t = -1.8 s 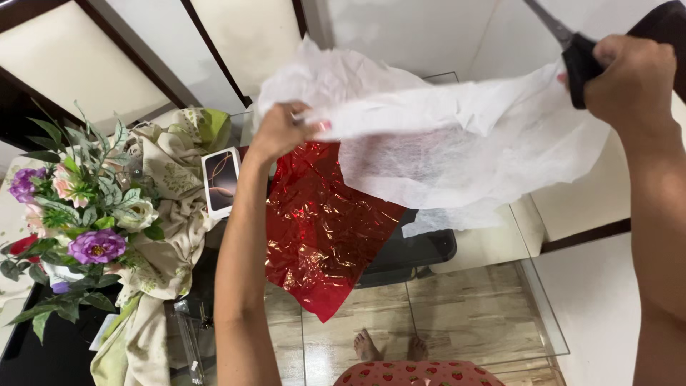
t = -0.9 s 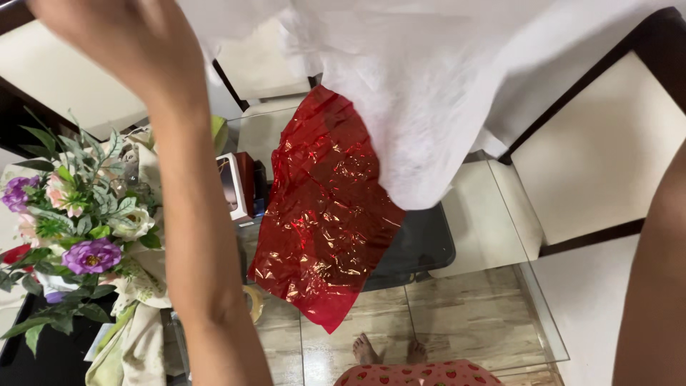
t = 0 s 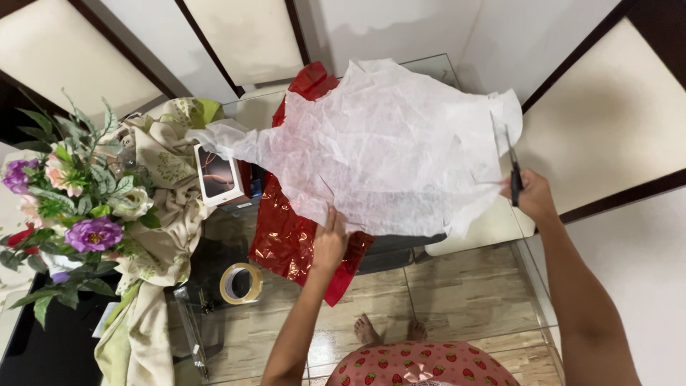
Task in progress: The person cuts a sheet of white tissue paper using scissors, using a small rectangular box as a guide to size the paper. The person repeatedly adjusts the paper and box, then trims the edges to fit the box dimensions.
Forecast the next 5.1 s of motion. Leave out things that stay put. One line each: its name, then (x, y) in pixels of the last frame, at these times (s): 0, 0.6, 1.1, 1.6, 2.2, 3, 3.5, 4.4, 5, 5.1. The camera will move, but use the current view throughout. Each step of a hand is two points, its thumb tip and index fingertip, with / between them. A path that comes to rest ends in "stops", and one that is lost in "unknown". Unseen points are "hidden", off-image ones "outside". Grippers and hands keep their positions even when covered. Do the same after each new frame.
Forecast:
white tissue paper sheet: (381, 150) (392, 161) (393, 156) (397, 164) (394, 172) (407, 172) (409, 177) (403, 170) (411, 178) (420, 183)
black-handled scissors: (513, 165) (512, 203) (495, 213) (534, 219) (497, 221) (534, 218) (552, 197) (584, 190) (561, 194) (548, 197)
left hand: (349, 230)/(336, 212) (332, 223)/(305, 217) (346, 230)/(341, 231) (335, 227)/(332, 236) (348, 234)/(347, 243) (320, 220)/(320, 222) (324, 217)/(319, 215) (309, 201)/(313, 209) (326, 210)/(324, 215) (346, 217)/(338, 212)
right hand: (501, 190)/(509, 184) (510, 221)/(524, 210) (474, 227)/(495, 239) (509, 226)/(514, 229) (477, 236)/(507, 233) (516, 221)/(536, 230) (531, 211)/(548, 217) (561, 210)/(572, 216) (537, 214)/(545, 216) (528, 215)/(535, 218)

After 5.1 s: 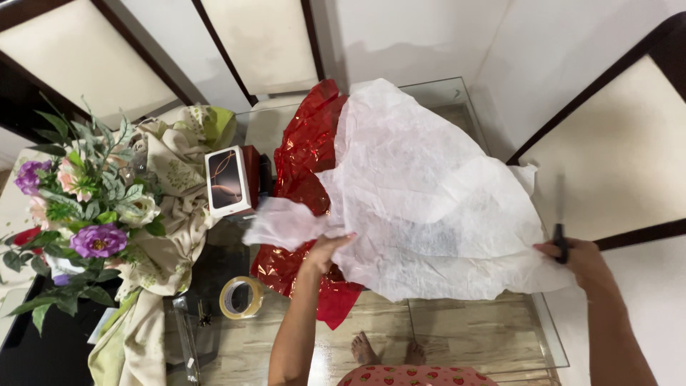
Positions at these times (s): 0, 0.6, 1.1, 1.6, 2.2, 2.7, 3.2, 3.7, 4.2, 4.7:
white tissue paper sheet: (429, 204) (474, 205) (474, 205) (511, 48) (399, 90) (390, 158) (397, 169) (400, 178) (393, 188) (393, 193)
black-handled scissors: (560, 227) (626, 283) (665, 308) (683, 146) (572, 94) (549, 148) (543, 169) (549, 185) (551, 197) (544, 204)
left hand: (351, 235)/(344, 227) (444, 193)/(422, 163) (451, 193)/(449, 194) outside (296, 135)/(292, 130) (281, 218)/(288, 217) (282, 240)/(276, 243) (263, 254)/(266, 257) (237, 270)/(231, 266) (220, 280)/(218, 278)
right hand: (538, 245)/(544, 247) (590, 311)/(591, 299) (628, 319)/(628, 315) (636, 135)/(662, 144) (539, 115)/(548, 116) (527, 169)/(540, 173) (526, 190)/(547, 194) (525, 205)/(550, 206) (515, 209)/(541, 214) (509, 213)/(537, 221)

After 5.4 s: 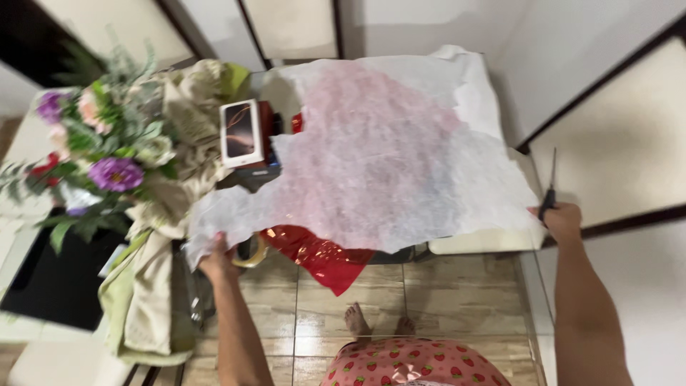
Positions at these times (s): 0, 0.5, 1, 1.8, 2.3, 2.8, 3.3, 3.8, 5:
white tissue paper sheet: (386, 150) (381, 156) (384, 150) (370, 147) (381, 150) (374, 146) stops
black-handled scissors: (550, 193) (545, 193) (533, 202) (517, 194) (521, 198) (514, 214) (507, 243) (503, 245) (549, 207)
white phone box: (240, 132) (240, 132) (240, 132) (240, 132) (240, 132) (240, 132) (240, 132) (243, 135) (341, 154)
left hand: (222, 234)/(210, 232) (208, 235)/(198, 238) (389, 197)/(380, 169) (395, 205)/(374, 178) (393, 208)/(370, 182) (283, 143)/(252, 133) (256, 145)/(219, 152) (236, 156)/(240, 169) (312, 173)/(311, 174)
right hand: (525, 206)/(538, 213) (521, 204)/(528, 205) (512, 212)/(519, 217) (499, 210)/(511, 215) (498, 206)/(520, 218) (493, 224)/(501, 228) (484, 257)/(493, 262) (481, 261)/(490, 265) (531, 212)/(523, 216)

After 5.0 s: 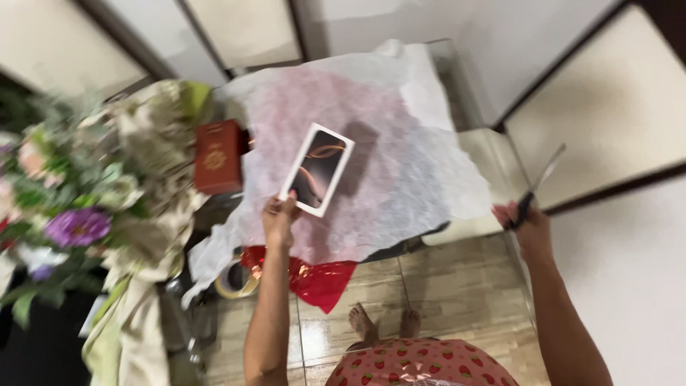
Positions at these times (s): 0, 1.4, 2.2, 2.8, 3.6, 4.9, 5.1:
black-handled scissors: (530, 196) (510, 201) (502, 191) (502, 195) (502, 202) (420, 202) (418, 202)
white phone box: (318, 169) (430, 204) (438, 203) (433, 201) (429, 193) stops
left hand: (292, 195)/(291, 195) (402, 201)/(396, 199) (425, 234)/(399, 193) (418, 232)/(400, 190) (412, 253)/(398, 225) (407, 253)/(418, 238) (409, 253)/(419, 238)
right hand: (513, 204)/(506, 208) (490, 214)/(502, 222) (485, 208)/(496, 211) (489, 215)/(495, 213) (489, 220)/(494, 220) (438, 221)/(433, 185) (437, 223)/(432, 184)

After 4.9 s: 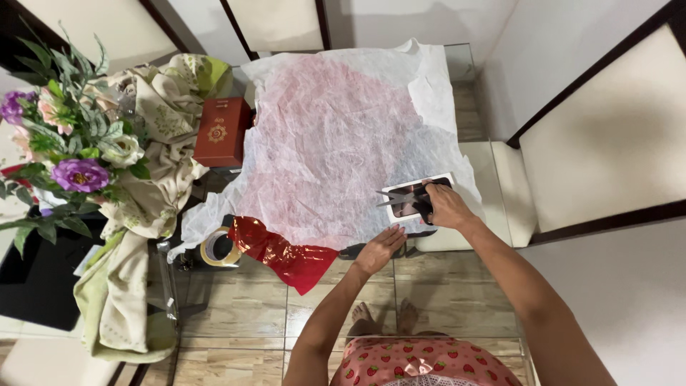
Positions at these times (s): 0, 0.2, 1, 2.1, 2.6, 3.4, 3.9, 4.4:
black-handled scissors: (411, 198) (409, 198) (412, 188) (478, 180) (460, 225) (457, 220) (462, 187) (451, 175)
left hand: (391, 247)/(404, 233) (392, 247)/(405, 233) (395, 247)/(408, 231) (407, 217)/(382, 184) (386, 241)/(388, 228) (394, 224)/(393, 217) (396, 204)/(391, 203) (385, 199)/(384, 196)
right hand: (425, 220)/(427, 183) (424, 221)/(426, 182) (427, 207)/(430, 175) (469, 193)/(485, 188) (469, 236)/(472, 219) (470, 226)/(470, 218) (473, 200)/(475, 191) (467, 191)/(468, 183)

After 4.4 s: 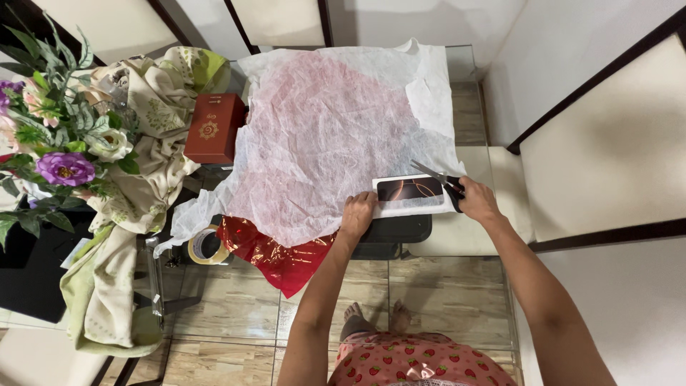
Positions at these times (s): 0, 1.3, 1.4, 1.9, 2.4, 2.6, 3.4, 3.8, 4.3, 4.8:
black-handled scissors: (444, 179) (401, 199) (402, 199) (403, 198) (471, 195) (495, 211) (471, 227) (457, 236) (485, 221) (499, 216)
left hand: (375, 202)/(374, 199) (358, 262)/(348, 229) (357, 264)/(347, 230) unknown
right hand: (460, 196)/(460, 188) (424, 207)/(420, 187) (423, 207)/(421, 191) (417, 203)/(420, 190) (454, 209)/(474, 200) (477, 228)/(493, 224) (477, 248)/(481, 232) (468, 251)/(470, 231) (477, 236)/(495, 232) (487, 233)/(508, 234)

